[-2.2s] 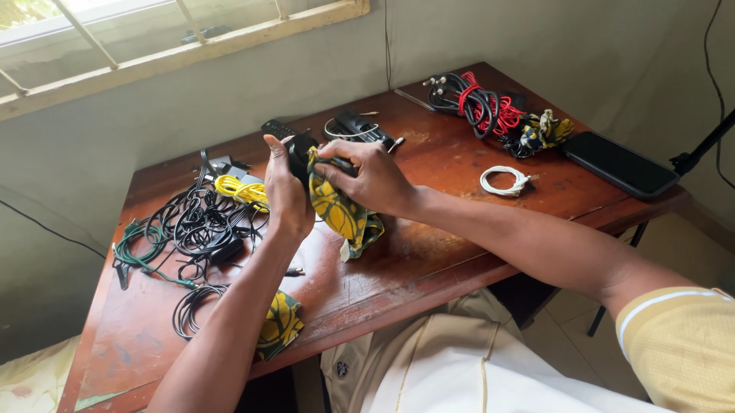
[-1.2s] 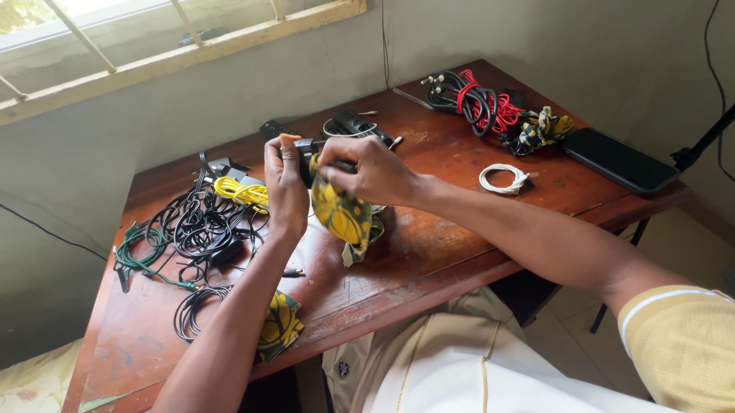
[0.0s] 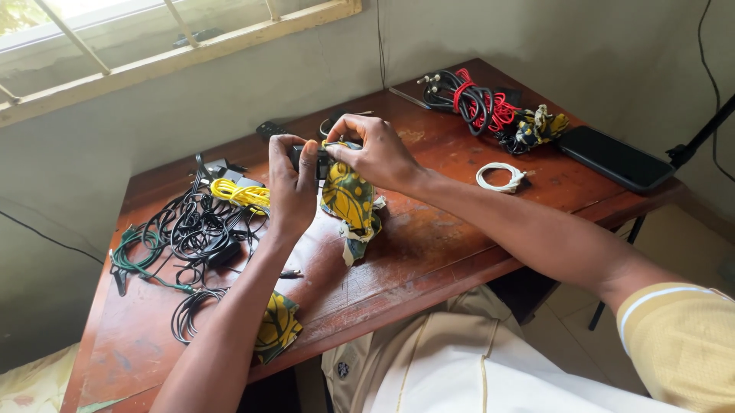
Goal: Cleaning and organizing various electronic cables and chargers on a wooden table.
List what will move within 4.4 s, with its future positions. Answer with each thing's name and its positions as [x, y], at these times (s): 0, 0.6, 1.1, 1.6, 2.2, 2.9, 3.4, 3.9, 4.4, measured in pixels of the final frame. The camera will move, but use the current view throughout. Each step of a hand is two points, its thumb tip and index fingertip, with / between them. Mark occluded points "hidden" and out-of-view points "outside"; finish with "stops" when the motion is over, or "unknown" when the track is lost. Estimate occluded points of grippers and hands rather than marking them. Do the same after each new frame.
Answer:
black power adapter with cord: [312, 162] [304, 155] [306, 162] [313, 172] [311, 181] [307, 179] [312, 182] [313, 180] [304, 184]
yellow and green patterned cloth: [349, 202] [341, 213] [347, 218] [353, 211] [351, 209] [349, 209] [354, 213] [358, 191] [353, 205]
left hand: [311, 143]/[303, 145] [287, 134]/[294, 140] [281, 138]/[294, 145] [292, 142]/[316, 149] [279, 142]/[307, 152] [288, 139]/[309, 149] [296, 141]/[310, 147] [299, 141]/[310, 140] [269, 133]/[311, 150]
right hand: [330, 149]/[335, 143] [312, 180]/[309, 162] [317, 177]/[319, 166] [316, 159]/[319, 143] [320, 169]/[305, 157] [322, 166]/[312, 158] [321, 174]/[312, 163] [337, 136]/[322, 122] [324, 168]/[303, 154]

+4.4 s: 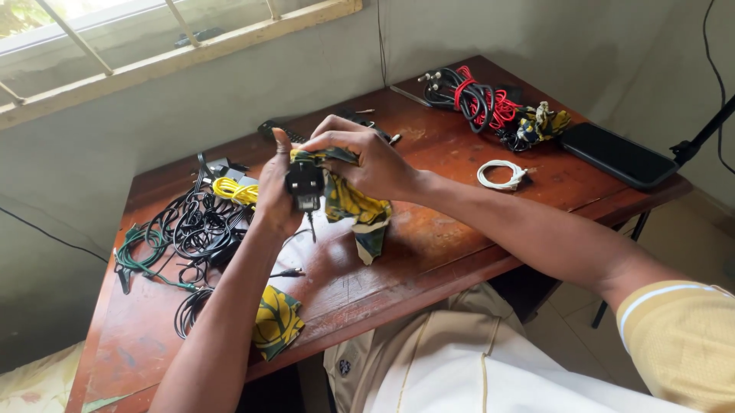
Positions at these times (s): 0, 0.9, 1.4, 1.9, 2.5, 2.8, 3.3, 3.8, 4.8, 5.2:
black power adapter with cord: [304, 184] [307, 152] [303, 166] [299, 163] [312, 168] [293, 154] [305, 162] [312, 160] [305, 167] [307, 170]
left hand: [270, 132]/[312, 149] [258, 137]/[304, 132] [266, 133]/[305, 138] [264, 134]/[304, 136] [281, 133]/[309, 142] [259, 131]/[299, 135] [271, 134]/[307, 138] [277, 131]/[314, 133] [284, 138]/[303, 130] [284, 134]/[309, 141]
right hand: [325, 167]/[304, 153] [316, 169]/[318, 133] [329, 158]/[316, 145] [323, 172]/[314, 158] [328, 157]/[315, 143] [316, 193]/[309, 183] [328, 167]/[324, 155] [332, 150]/[330, 139] [322, 163]/[318, 152] [321, 164]/[316, 153]

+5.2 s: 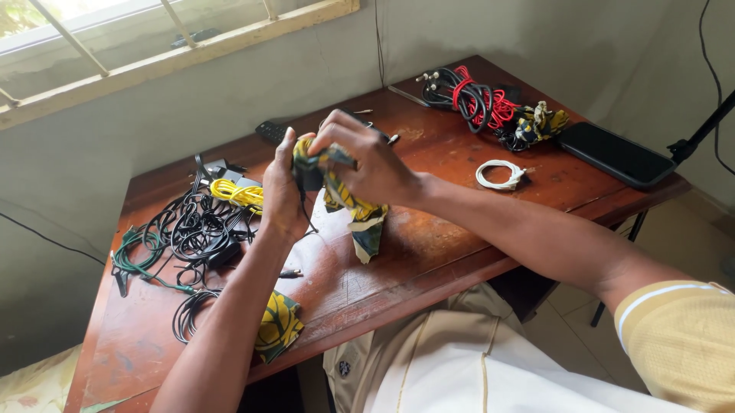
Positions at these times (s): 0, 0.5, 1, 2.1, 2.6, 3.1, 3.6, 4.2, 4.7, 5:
black power adapter with cord: [307, 171] [298, 165] [314, 160] [298, 146] [299, 144] [293, 147] [287, 152] [301, 141] [291, 138] [299, 139]
yellow and green patterned cloth: [354, 202] [353, 207] [359, 192] [356, 209] [350, 203] [350, 192] [352, 199] [356, 186] [348, 197] [347, 208]
left hand: [284, 135]/[308, 142] [275, 140]/[298, 152] [294, 140]/[302, 126] [267, 133]/[300, 141] [272, 132]/[289, 145] [288, 134]/[276, 141] [296, 136]/[282, 140] [274, 133]/[287, 130] [266, 131]/[277, 131] [266, 132]/[288, 130]
right hand: [320, 165]/[315, 154] [322, 175]/[319, 164] [333, 145]/[328, 132] [324, 177]/[326, 165] [317, 166]/[312, 150] [325, 152]/[321, 140] [342, 163]/[321, 163] [340, 140]/[331, 133] [320, 167]/[322, 153] [324, 182]/[325, 169]

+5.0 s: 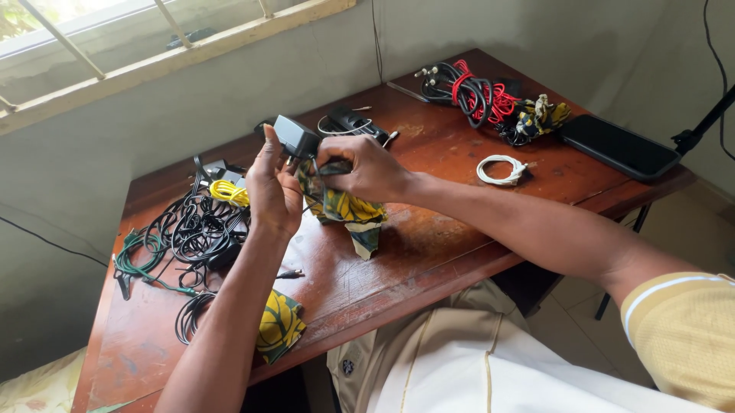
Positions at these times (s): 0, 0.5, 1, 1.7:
black power adapter with cord: [295, 138] [282, 145] [298, 158] [314, 158]
yellow and green patterned cloth: [345, 206] [345, 198] [347, 195] [353, 179]
left hand: [262, 132]/[284, 129] [249, 138]/[272, 122] [269, 136]/[290, 133] [288, 135]/[304, 127]
right hand: [321, 181]/[321, 167] [310, 174]/[297, 151] [312, 157]/[287, 124] [334, 131]/[311, 113]

